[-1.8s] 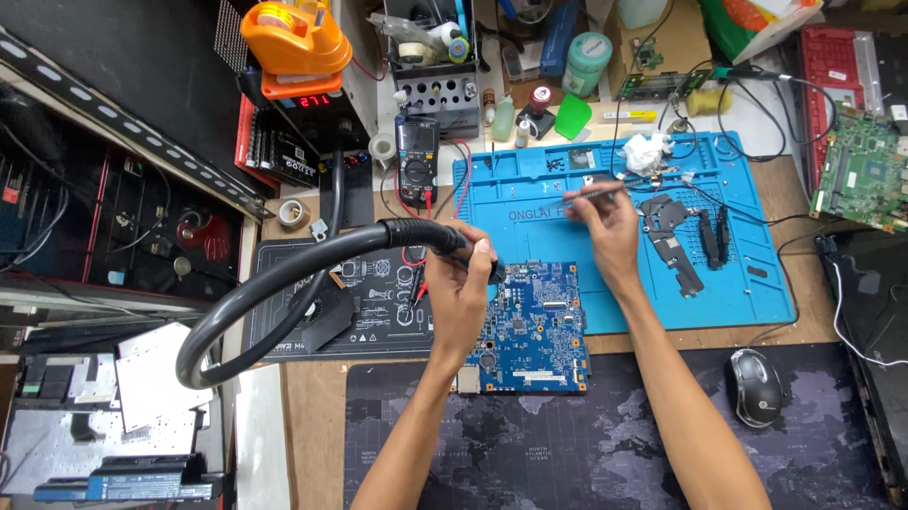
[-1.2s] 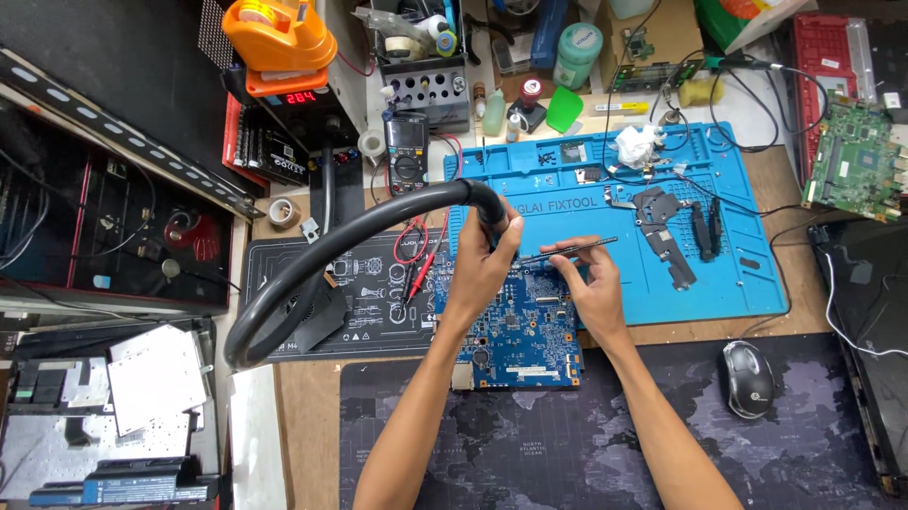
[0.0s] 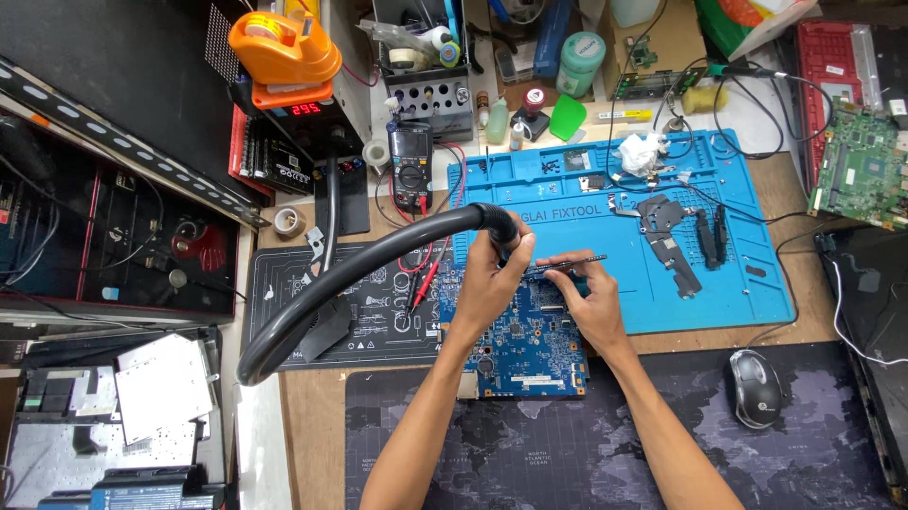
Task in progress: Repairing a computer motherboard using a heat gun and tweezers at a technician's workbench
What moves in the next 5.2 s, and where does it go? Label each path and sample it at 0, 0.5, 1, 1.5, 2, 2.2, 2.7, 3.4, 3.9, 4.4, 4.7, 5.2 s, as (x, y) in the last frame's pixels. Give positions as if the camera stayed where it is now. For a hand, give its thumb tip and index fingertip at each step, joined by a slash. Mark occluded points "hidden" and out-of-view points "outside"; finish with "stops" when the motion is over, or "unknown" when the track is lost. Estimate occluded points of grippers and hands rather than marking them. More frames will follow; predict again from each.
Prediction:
thin metal tweezers: (567, 265) (568, 264) (568, 264) (567, 263) (566, 264) (567, 264) (567, 264) (566, 263) (567, 265) (567, 263) (567, 264) (586, 251)
right hand: (548, 269)/(549, 264) (549, 268)/(550, 263) (549, 270)/(550, 264) (549, 269)/(549, 264) (548, 270)/(549, 264) (549, 270)/(550, 264) (546, 271)/(549, 265) (549, 271)/(550, 264) (549, 271)/(550, 265) (551, 270)/(550, 265) (546, 271)/(548, 263) (570, 256)/(571, 245)

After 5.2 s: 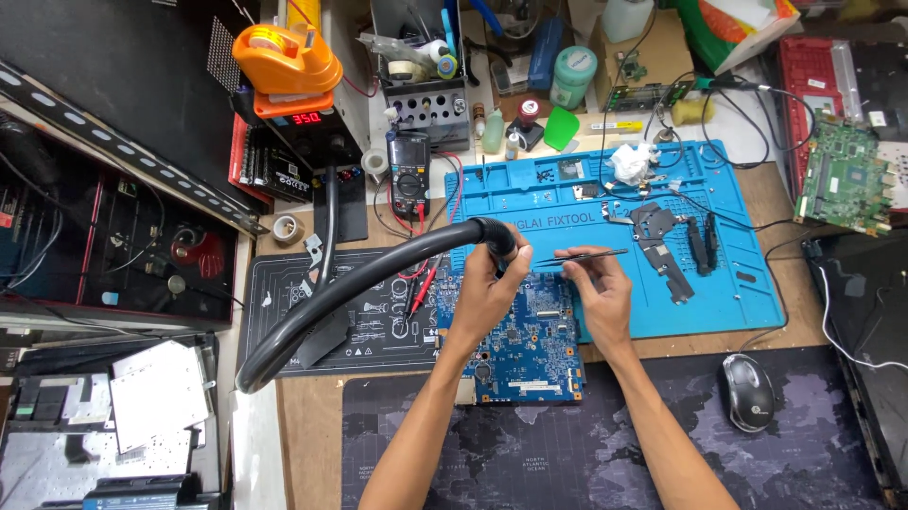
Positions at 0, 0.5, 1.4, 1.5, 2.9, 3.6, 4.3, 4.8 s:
thin metal tweezers: (582, 258) (601, 172) (594, 180) (595, 181) (597, 212) (570, 271) stops
right hand: (566, 263)/(567, 252) (585, 180)/(589, 167) (577, 184)/(583, 177) (578, 183)/(585, 175) (584, 214)/(592, 206) (551, 277)/(554, 269) stops

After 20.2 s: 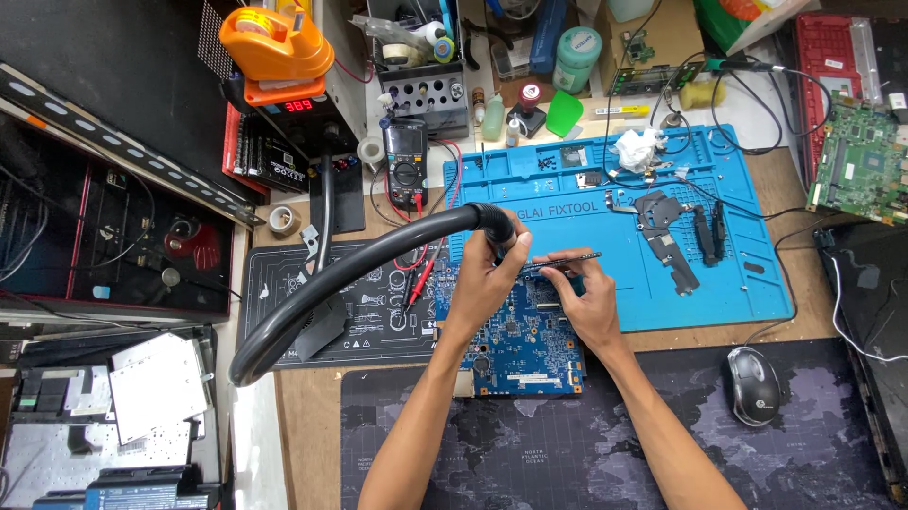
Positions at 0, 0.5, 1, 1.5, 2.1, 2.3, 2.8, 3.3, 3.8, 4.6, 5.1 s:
black heat gun with hose: (497, 228) (497, 227) (497, 227) (497, 227) (478, 241) (467, 261) (439, 286) (429, 275) (366, 275) (312, 251) (260, 229)
thin metal tweezers: (562, 261) (562, 261) (562, 261) (562, 261) (598, 239) (596, 254) (585, 297) stops
left hand: (523, 233)/(524, 238) (524, 234)/(525, 236) (524, 234)/(524, 237) (524, 232)/(524, 235) (514, 242)/(512, 245) (506, 263)/(503, 266) (453, 284)/(463, 276) (426, 292)/(433, 256) (411, 347)/(372, 297) (301, 298)/(265, 272) (244, 284)/(223, 259)
right hand: (545, 266)/(549, 260) (545, 267)/(549, 261) (544, 267)/(548, 261) (544, 267)/(549, 261) (586, 249)/(581, 240) (591, 271)/(589, 264) (525, 331)/(516, 321) (470, 285)/(436, 270) (380, 266)/(365, 267) (270, 412)/(270, 350) (337, 404)/(321, 384)

